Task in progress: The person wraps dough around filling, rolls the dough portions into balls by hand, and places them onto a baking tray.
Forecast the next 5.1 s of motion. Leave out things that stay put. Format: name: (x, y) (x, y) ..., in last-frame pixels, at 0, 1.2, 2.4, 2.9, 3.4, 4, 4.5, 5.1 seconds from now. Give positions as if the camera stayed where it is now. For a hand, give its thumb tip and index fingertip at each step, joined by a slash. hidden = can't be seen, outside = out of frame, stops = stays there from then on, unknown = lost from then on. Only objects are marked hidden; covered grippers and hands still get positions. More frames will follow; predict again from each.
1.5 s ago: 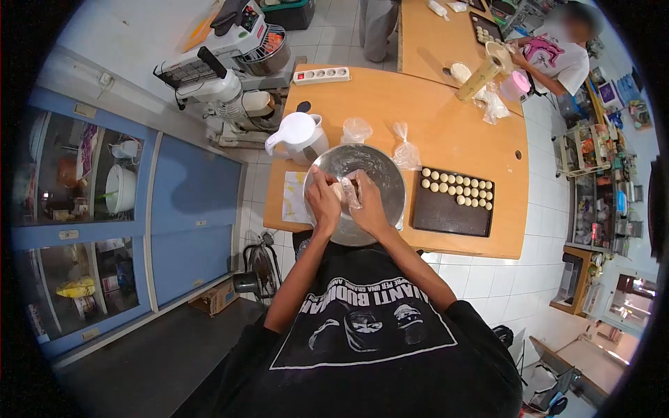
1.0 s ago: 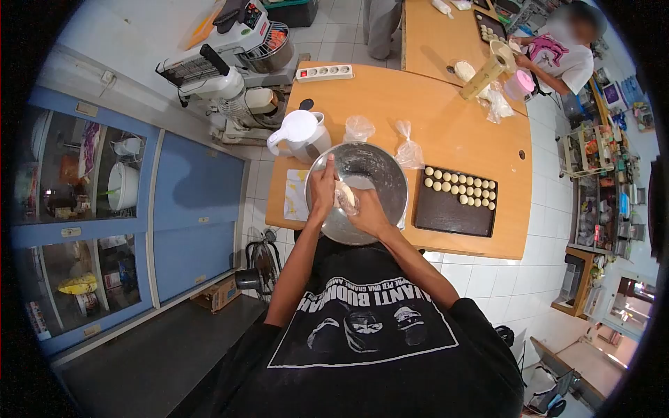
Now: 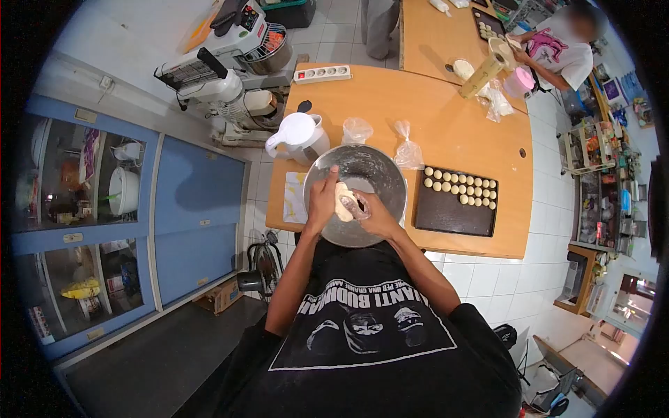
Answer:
pale dough lump: (343, 201) (356, 189) (359, 188) (353, 192) (348, 196) (349, 195) (350, 194) (356, 183)
left hand: (334, 168)/(337, 192) (349, 184)/(350, 175) (345, 172)/(344, 182) (349, 169)/(352, 187) (335, 170)/(352, 187) (350, 172)/(352, 183) (341, 170)/(341, 185) (340, 173)/(348, 179)
right hand: (350, 216)/(343, 196) (356, 205)/(361, 179) (358, 188)/(360, 178) (356, 173)/(359, 184) (352, 185)/(356, 190) (353, 176)/(359, 192) (349, 191)/(357, 193) (359, 184)/(361, 171)

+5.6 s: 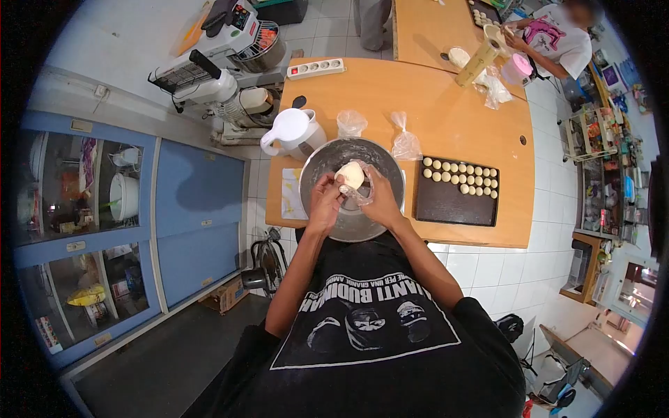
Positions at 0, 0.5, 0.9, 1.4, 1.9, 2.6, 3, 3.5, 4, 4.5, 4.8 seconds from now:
pale dough lump: (350, 176) (354, 183) (351, 196) (347, 191) (345, 191) (346, 190) (347, 195) (345, 192) (355, 191) (350, 195) (344, 186)
left hand: (339, 177)/(340, 176) (338, 181)/(343, 179) (334, 172)/(348, 180) (323, 168)/(340, 181) (334, 163)/(343, 178) (336, 157)/(341, 180) (325, 153)/(343, 180) (322, 157)/(340, 180) (337, 166)/(354, 172) (330, 169)/(349, 186) (321, 163)/(340, 182)
right hand: (345, 189)/(355, 162) (348, 191)/(356, 179) (348, 208)/(347, 187) (339, 189)/(352, 174) (341, 197)/(343, 189) (342, 197)/(346, 186) (343, 211)/(343, 202) (342, 206)/(345, 196) (364, 165)/(346, 163) (367, 164)/(368, 150) (350, 176)/(341, 169)

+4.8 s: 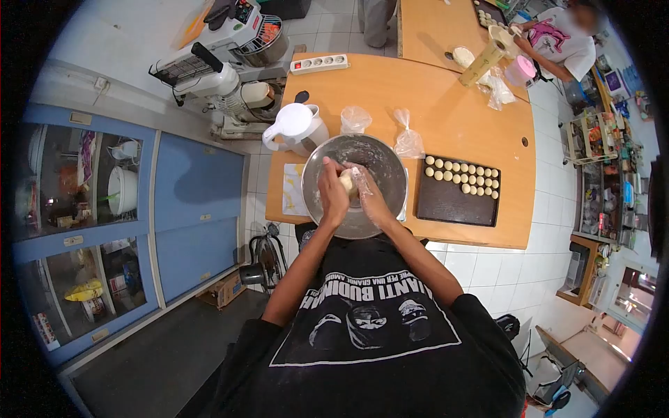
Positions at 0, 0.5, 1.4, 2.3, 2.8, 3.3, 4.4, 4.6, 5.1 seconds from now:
pale dough lump: (347, 183) (367, 186) (348, 186) (348, 188) (346, 192) (345, 191) (349, 177) (354, 181) (367, 184)
left hand: (325, 159)/(343, 179) (320, 163)/(339, 166) (335, 169)/(333, 169) (325, 163)/(343, 183) (338, 166)/(346, 189) (336, 163)/(341, 184) (334, 163)/(343, 169) (340, 168)/(347, 171) (343, 171)/(351, 176)
right hand: (354, 173)/(345, 166) (378, 164)/(364, 175) (352, 183)/(350, 173) (346, 196)/(344, 183) (342, 200)/(344, 201) (349, 204)/(350, 200) (355, 191)/(354, 176) (360, 168)/(354, 159) (387, 152)/(371, 171)

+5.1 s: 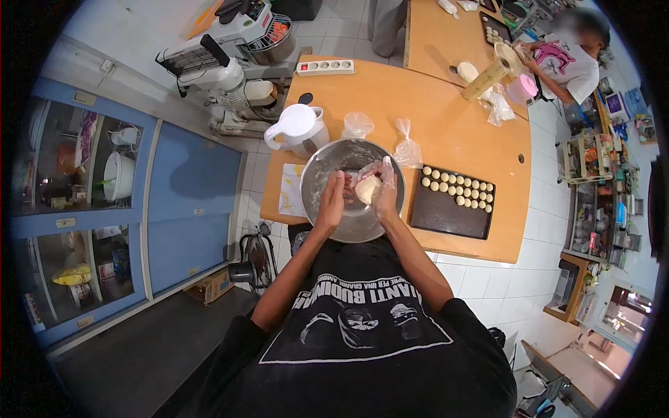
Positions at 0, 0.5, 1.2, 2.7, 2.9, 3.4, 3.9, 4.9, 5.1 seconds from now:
pale dough lump: (367, 189) (354, 188) (335, 192) (347, 198) (344, 198) (337, 181) (369, 184) (333, 196) (334, 195)
left hand: (344, 175)/(351, 180) (357, 185)/(349, 179) (319, 166)/(336, 181) (338, 171)/(358, 178) (336, 168)/(349, 182) (314, 160)/(337, 167) (323, 173)/(351, 181) (331, 169)/(332, 186) (330, 170)/(336, 185)
right hand: (389, 159)/(371, 177) (364, 167)/(357, 179) (352, 178)/(347, 174) (359, 172)/(363, 169) (363, 169)/(364, 170) (349, 176)/(350, 167) (359, 169)/(359, 179) (358, 176)/(354, 159) (353, 182)/(347, 165)

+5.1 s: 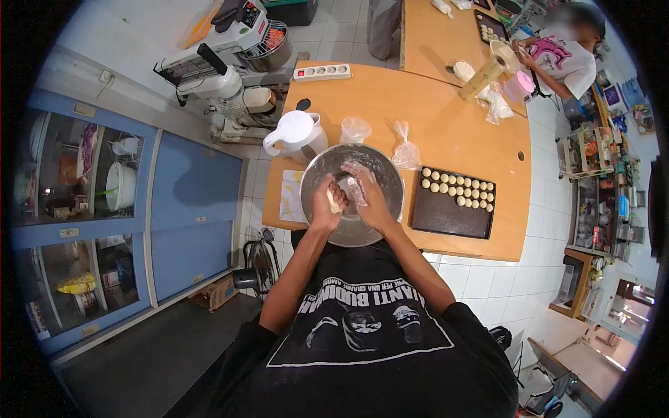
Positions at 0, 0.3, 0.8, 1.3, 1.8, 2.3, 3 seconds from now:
pale dough lump: (333, 200) (345, 191) (362, 191) (340, 206) (344, 195) (366, 188) (334, 196)
left hand: (328, 176)/(335, 190) (321, 172)/(354, 172) (328, 174)/(356, 174) (337, 180)/(345, 198) (321, 174)/(349, 169) (319, 174)/(348, 175) (330, 170)/(331, 188)
right hand: (351, 187)/(345, 170) (338, 188)/(339, 173) (347, 181)/(348, 182) (354, 174)/(364, 150) (335, 190)/(332, 175) (359, 176)/(353, 186) (357, 179)/(359, 159)

